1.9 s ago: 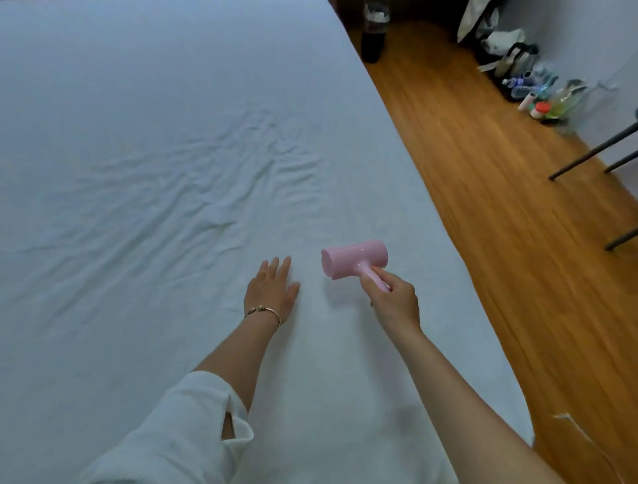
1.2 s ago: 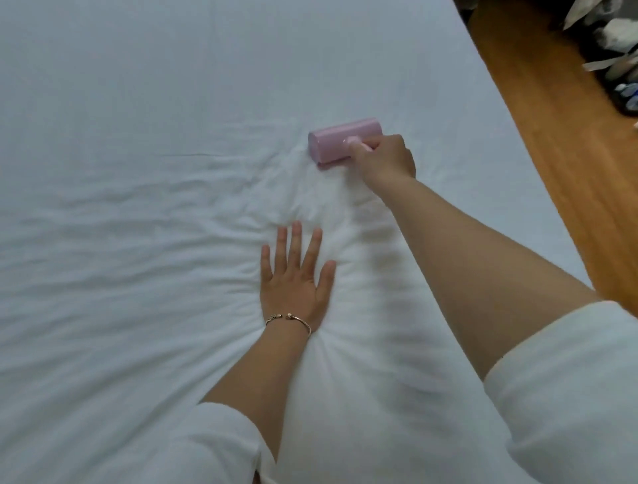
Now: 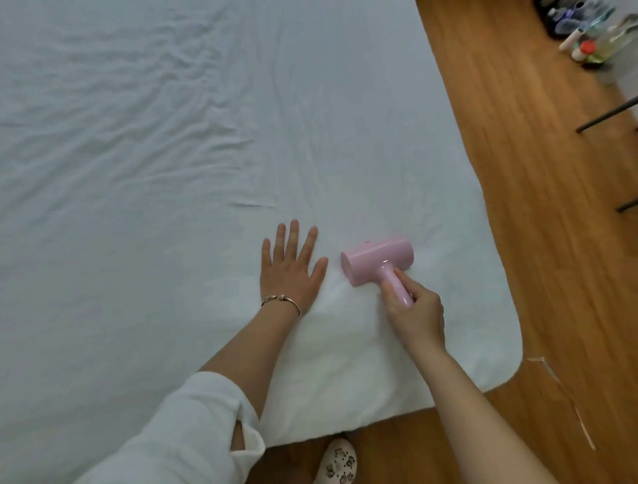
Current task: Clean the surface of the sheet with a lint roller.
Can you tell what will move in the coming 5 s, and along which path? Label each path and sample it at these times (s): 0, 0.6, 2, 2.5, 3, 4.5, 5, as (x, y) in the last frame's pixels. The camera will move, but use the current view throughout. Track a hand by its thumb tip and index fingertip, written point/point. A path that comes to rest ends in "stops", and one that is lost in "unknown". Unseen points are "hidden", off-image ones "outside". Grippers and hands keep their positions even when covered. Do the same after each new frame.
pink lint roller: (379, 261) (450, 433) (502, 216) (417, 136) (359, 142) outside outside
left hand: (321, 257)/(310, 225) (368, 398)/(360, 354) (470, 271)/(412, 259) (386, 204)/(354, 216) (377, 210)/(352, 218) (387, 13)/(371, 24) outside
right hand: (388, 281)/(390, 269) (464, 465)/(463, 440) (523, 210)/(499, 214) (432, 123)/(417, 121) (372, 125)/(356, 128) outside outside

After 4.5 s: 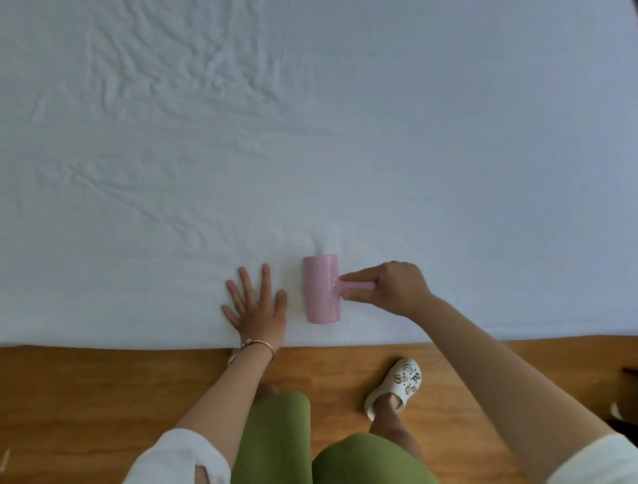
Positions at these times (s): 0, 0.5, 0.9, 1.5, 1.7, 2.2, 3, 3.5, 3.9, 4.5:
pink lint roller: (323, 288) (422, 284) (403, 276) (355, 288) (339, 294) (456, 274) outside outside (558, 208) (340, 206)
left hand: (281, 292)/(263, 267) (357, 310)/(324, 294) (361, 303)/(322, 292) (371, 318)/(338, 323) (373, 327)/(339, 330) (442, 314)/(411, 319) outside outside/(607, 267) (506, 247)/(475, 250) (417, 238)/(394, 250)
right hand: (343, 294)/(343, 276) (442, 290)/(431, 273) (435, 294)/(436, 275) (369, 285)/(364, 268) (356, 292)/(351, 279) (478, 273)/(473, 264) outside outside (582, 203)/(554, 191) (355, 205)/(343, 196)

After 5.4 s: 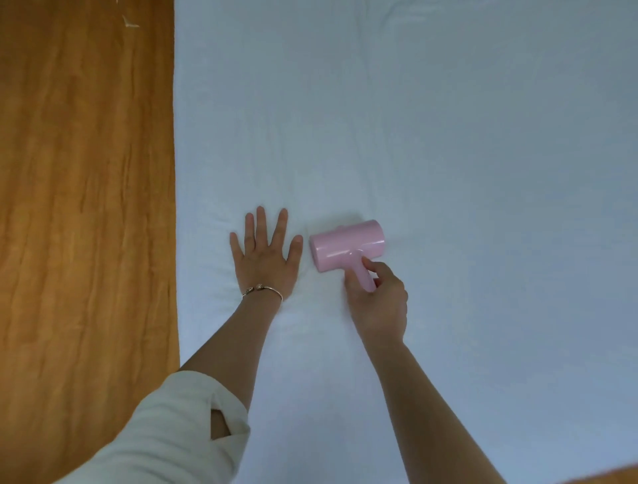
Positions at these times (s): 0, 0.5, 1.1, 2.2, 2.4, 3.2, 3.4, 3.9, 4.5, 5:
pink lint roller: (348, 247) (411, 444) (473, 476) (390, 39) (393, 52) (466, 247) (504, 340) outside (609, 198) (477, 24)
left hand: (295, 238)/(279, 208) (350, 398)/(334, 356) (368, 443)/(357, 396) (365, 106)/(348, 84) (365, 106)/(347, 85) (408, 244)/(394, 214) (441, 335)/(426, 301) (502, 463)/(474, 414) (485, 243)/(463, 217) (437, 91)/(423, 74)
right hand: (353, 269)/(358, 259) outside/(424, 463) outside (395, 43)/(399, 49) (398, 63)/(402, 67) (471, 271)/(475, 259) (512, 374)/(512, 352) outside (620, 213)/(614, 215) (485, 22)/(476, 36)

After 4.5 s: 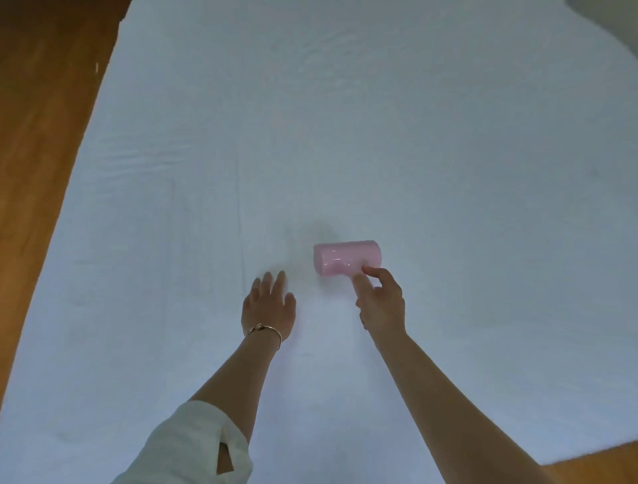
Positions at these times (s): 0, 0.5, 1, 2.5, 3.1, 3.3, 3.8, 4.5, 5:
pink lint roller: (348, 258) (310, 117) (320, 155) (507, 467) (496, 275) (445, 194) (377, 110) (396, 176) (458, 298)
left hand: (286, 292)/(278, 269) (291, 164)/(283, 151) (295, 168)/(285, 154) (406, 441)/(394, 404) (404, 288)/(380, 269) (371, 222)/(355, 211) (350, 160)/(339, 145) (357, 171)/(347, 154) (419, 302)/(405, 276)
right hand: (353, 271)/(355, 272) (313, 117)/(315, 125) (324, 163)/(329, 162) outside/(517, 477) (507, 297)/(503, 293) (457, 213)/(459, 203) (385, 115)/(386, 130) (400, 186)/(399, 184) (468, 318)/(463, 302)

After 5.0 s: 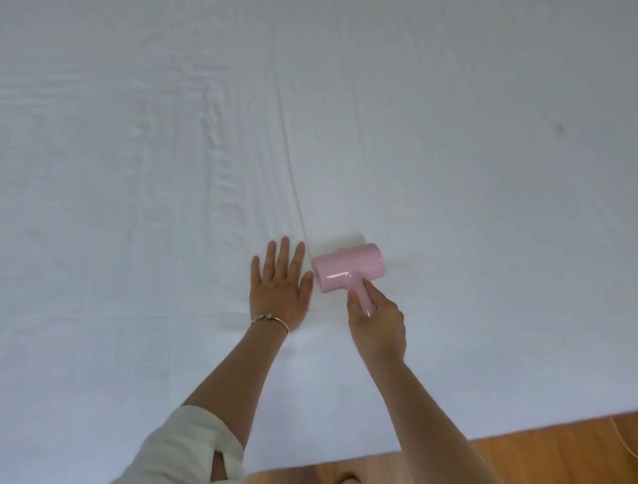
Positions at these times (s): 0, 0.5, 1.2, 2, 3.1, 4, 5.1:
pink lint roller: (349, 268) (412, 439) (412, 180) (353, 54) (438, 370) (362, 183) (474, 444)
left hand: (306, 272)/(296, 241) (354, 443)/(341, 389) (338, 196)/(329, 178) (332, 93)/(325, 76) (370, 332)/(361, 300) (331, 261)/(316, 230) (382, 408)/(377, 370)
right hand: (354, 293)/(355, 274) (423, 470)/outside (425, 197)/(420, 201) (353, 61)/(348, 68) (440, 406)/(443, 383) (374, 191)/(383, 195) (488, 472)/(491, 469)

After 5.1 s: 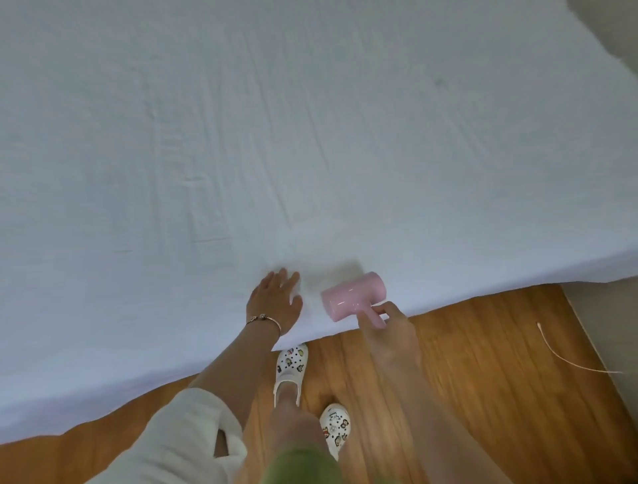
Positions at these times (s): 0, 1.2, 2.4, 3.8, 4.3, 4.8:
pink lint roller: (355, 297) (298, 12) (405, 205) (377, 13) (364, 33) (408, 97)
left hand: (296, 292)/(295, 270) (293, 67)/(281, 52) (368, 212)/(355, 190) (353, 57)/(342, 47) (353, 64)/(341, 52) (368, 108)/(358, 94)
right hand: (362, 311)/(369, 314) (302, 8)/(308, 15) (411, 215)/(414, 220) (383, 18)/(388, 32) (366, 37)/(369, 47) (412, 105)/(415, 116)

